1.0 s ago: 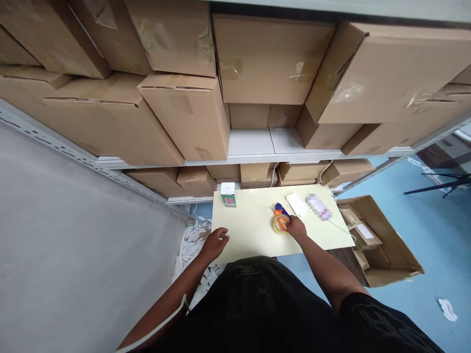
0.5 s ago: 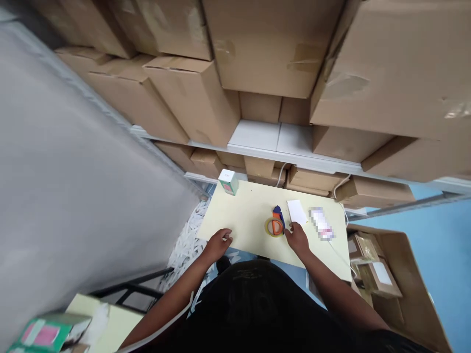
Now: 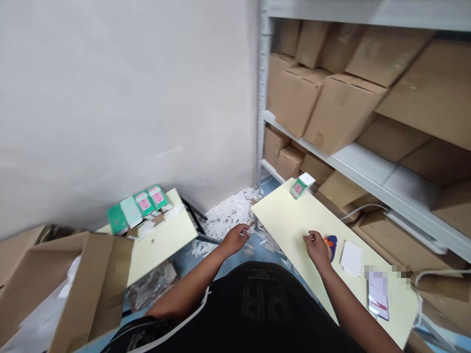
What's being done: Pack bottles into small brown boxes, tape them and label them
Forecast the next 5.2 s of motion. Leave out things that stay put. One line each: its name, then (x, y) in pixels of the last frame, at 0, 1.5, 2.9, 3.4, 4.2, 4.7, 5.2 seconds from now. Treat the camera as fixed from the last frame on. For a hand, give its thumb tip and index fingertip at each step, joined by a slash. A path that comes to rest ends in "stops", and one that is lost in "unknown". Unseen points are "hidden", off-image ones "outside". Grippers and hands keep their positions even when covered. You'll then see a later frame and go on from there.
flattened brown cardboard box: (18, 251) (18, 251) outside outside (238, 241) (284, 222) (282, 223)
left hand: (248, 234)/(250, 230) outside outside unknown
right hand: (305, 236)/(308, 234) (121, 269)/(132, 263) (70, 312)/(94, 297) (62, 294)/(88, 270) (278, 284)/(278, 274) (306, 264)/(310, 257) (305, 225)/(301, 225)

